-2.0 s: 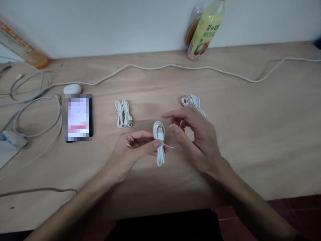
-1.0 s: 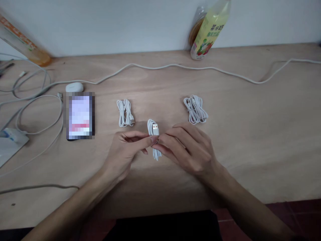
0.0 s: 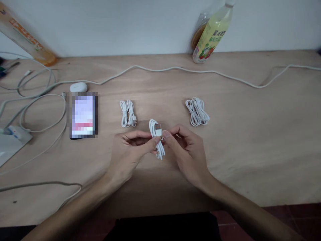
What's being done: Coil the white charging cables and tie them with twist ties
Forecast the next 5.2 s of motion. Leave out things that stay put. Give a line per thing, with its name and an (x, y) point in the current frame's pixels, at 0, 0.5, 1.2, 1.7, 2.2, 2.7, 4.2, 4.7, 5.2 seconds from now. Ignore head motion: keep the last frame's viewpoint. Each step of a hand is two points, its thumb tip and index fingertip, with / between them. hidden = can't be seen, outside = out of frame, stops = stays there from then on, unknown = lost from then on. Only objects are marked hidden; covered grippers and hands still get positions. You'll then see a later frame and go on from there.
left hand: (164, 140)/(158, 137) (165, 142)/(161, 140) (161, 134)/(157, 136) (166, 139)/(157, 140) (163, 140)/(159, 138) (164, 140)/(161, 137) (167, 139)/(166, 134) (165, 134)/(166, 129) (165, 135)/(164, 127)
right hand: (162, 133)/(163, 143) (160, 134)/(169, 146) (167, 136)/(161, 135) (164, 139)/(161, 141) (164, 138)/(164, 144) (163, 137)/(165, 145) (161, 134)/(166, 132) (168, 128)/(165, 128) (164, 131)/(165, 138)

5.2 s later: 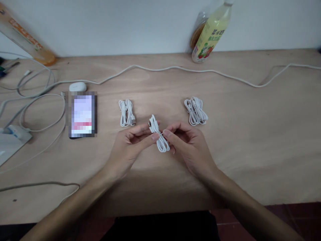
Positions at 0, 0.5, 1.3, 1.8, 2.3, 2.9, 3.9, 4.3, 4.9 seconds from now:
coiled white USB charging cable: (159, 134) (159, 136) (155, 132) (153, 132) (151, 133) (152, 135) (157, 135) (157, 137) (157, 138)
left hand: (163, 135)/(162, 127) (165, 135)/(167, 129) (156, 127)/(159, 124) (156, 125)/(153, 127) (154, 125)/(147, 126) (160, 132)/(147, 128) (160, 134)/(157, 123) (161, 137)/(159, 125) (161, 138)/(162, 126)
right hand: (162, 130)/(163, 137) (162, 130)/(164, 134) (167, 126)/(168, 126) unknown

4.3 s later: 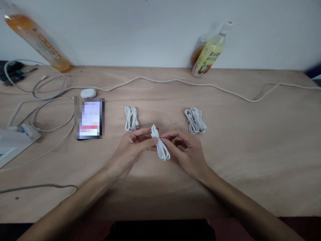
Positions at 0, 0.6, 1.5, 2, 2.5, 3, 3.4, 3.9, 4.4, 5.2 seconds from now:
coiled white USB charging cable: (160, 142) (160, 143) (162, 145) (165, 151) (160, 138) (158, 137) (159, 136) (160, 138) stops
left hand: (164, 142)/(162, 131) (164, 143)/(165, 132) (165, 143)/(168, 130) (167, 147)/(173, 135) (162, 138)/(157, 127) (156, 130)/(154, 126) (160, 133)/(156, 124) (161, 134)/(157, 124) (157, 130)/(155, 126) (156, 131)/(152, 131)
right hand: (162, 140)/(160, 141) (162, 140)/(163, 143) (162, 140)/(167, 143) (165, 143)/(161, 148) (165, 135)/(164, 143) (161, 140)/(159, 151) (164, 139)/(156, 151) (163, 141)/(155, 152) (160, 143)/(152, 144) (166, 135)/(161, 150)

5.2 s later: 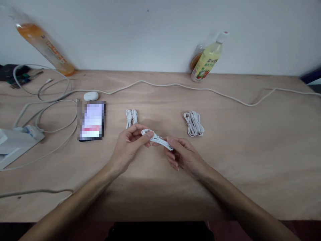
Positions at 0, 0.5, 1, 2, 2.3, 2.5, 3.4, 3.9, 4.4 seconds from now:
coiled white USB charging cable: (157, 139) (156, 135) (157, 136) (159, 140) (158, 140) (158, 141) (166, 140) stops
left hand: (155, 132)/(152, 133) (153, 129)/(152, 130) (154, 130)/(151, 133) (156, 131)/(155, 131) (155, 130)/(154, 130) (156, 131)/(153, 129) (166, 147)/(164, 144) (165, 144)/(166, 141) (169, 150)/(172, 146)
right hand: (165, 137)/(160, 151) (165, 137)/(162, 139) (165, 137)/(163, 149) (161, 144)/(159, 148) (162, 141)/(156, 148) (160, 144)/(155, 148) (168, 134)/(165, 124) (167, 132)/(163, 134) (166, 133)/(168, 137)

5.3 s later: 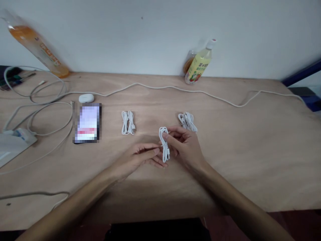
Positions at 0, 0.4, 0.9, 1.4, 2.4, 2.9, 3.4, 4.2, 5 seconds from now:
coiled white USB charging cable: (165, 144) (179, 126) (178, 128) (177, 125) stops
coiled white USB charging cable: (131, 123) (131, 123) (131, 123) (131, 123) (131, 123) (130, 123) (131, 124) (144, 126) (149, 135)
left hand: (164, 151)/(168, 155) (163, 150)/(168, 150) (163, 150)/(169, 151) (161, 148)/(168, 148) (135, 129)/(130, 128) (135, 130)/(128, 126) (135, 129)/(128, 128) (139, 130)/(141, 130) (151, 133)/(150, 123)
right hand: (162, 133)/(162, 132) (173, 115)/(178, 120) (174, 115)/(179, 119) (179, 135)/(183, 136) (179, 134)/(183, 142) (177, 135)/(174, 132) (177, 135)/(176, 130) (162, 133)/(157, 123) (153, 140)/(152, 135)

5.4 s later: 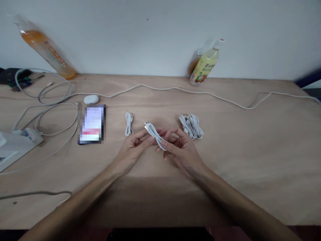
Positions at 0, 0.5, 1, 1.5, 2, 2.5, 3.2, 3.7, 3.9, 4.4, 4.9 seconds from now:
coiled white USB charging cable: (156, 137) (155, 138) (156, 142) (156, 142) (156, 143) (158, 145) (156, 143) stops
left hand: (157, 137)/(163, 133) (157, 134)/(162, 138) (160, 138)/(163, 140) (163, 143)/(156, 147) (163, 142)/(157, 149) (163, 143)/(160, 148) (161, 140)/(158, 148) (159, 139)/(157, 146) (160, 141)/(156, 148) (159, 138)/(159, 145) (160, 138)/(159, 145)
right hand: (159, 142)/(165, 141) (163, 141)/(163, 145) (162, 142)/(160, 144) (162, 142)/(160, 146) (162, 144)/(161, 148) (159, 148)/(163, 150) (162, 144)/(158, 146) (166, 143)/(154, 143) (168, 143)/(154, 142) (163, 142)/(160, 142) (158, 145)/(158, 146)

